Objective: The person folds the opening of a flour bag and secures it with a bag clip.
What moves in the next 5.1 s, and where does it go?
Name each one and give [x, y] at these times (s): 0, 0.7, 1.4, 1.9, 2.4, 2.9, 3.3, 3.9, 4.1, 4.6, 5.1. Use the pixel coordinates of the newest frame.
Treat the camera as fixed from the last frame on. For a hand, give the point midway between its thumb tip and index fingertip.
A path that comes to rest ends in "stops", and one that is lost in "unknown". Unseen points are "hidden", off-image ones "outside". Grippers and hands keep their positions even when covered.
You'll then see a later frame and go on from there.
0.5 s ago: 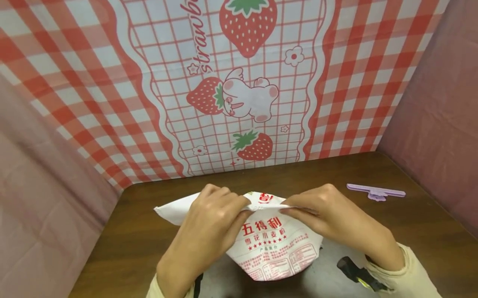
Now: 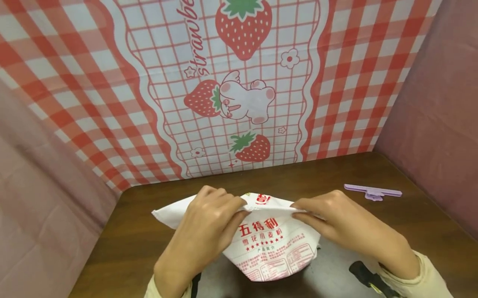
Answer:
purple bag clip: [373, 191] [373, 191] [373, 191] [373, 191] [373, 191] [368, 191] [365, 192] [362, 188] [361, 189] [359, 183] [350, 175]
right hand: [298, 217] [320, 197] [342, 176] [352, 174] [362, 183] [368, 196] [365, 193] [361, 181] [361, 184] [360, 179] [351, 175]

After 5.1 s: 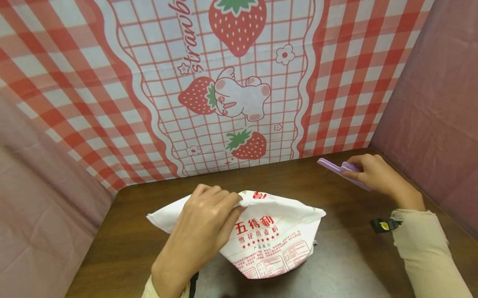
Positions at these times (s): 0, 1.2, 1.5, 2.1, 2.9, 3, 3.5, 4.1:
purple bag clip: [345, 172] hidden hidden [308, 172] [294, 186] [294, 186] [295, 185] [278, 193]
right hand: [347, 172] [333, 166] [331, 167] [321, 173] [305, 189] [305, 186] [304, 191] [301, 199]

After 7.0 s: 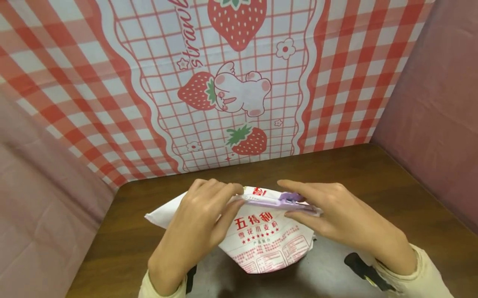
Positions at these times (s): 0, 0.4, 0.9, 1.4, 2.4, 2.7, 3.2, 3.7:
white flour bag with red print: [256, 229] [255, 228] [256, 226] [259, 230] [255, 229] [255, 227] [254, 217] hidden
purple bag clip: [284, 204] [281, 204] [282, 201] [286, 214] [283, 215] [283, 213] [280, 203] hidden
left hand: [248, 197] [247, 200] [249, 197] [258, 243] [256, 242] [258, 240] [256, 234] unknown
right hand: [287, 203] [288, 208] [287, 206] [319, 219] [301, 237] [298, 238] [297, 229] unknown

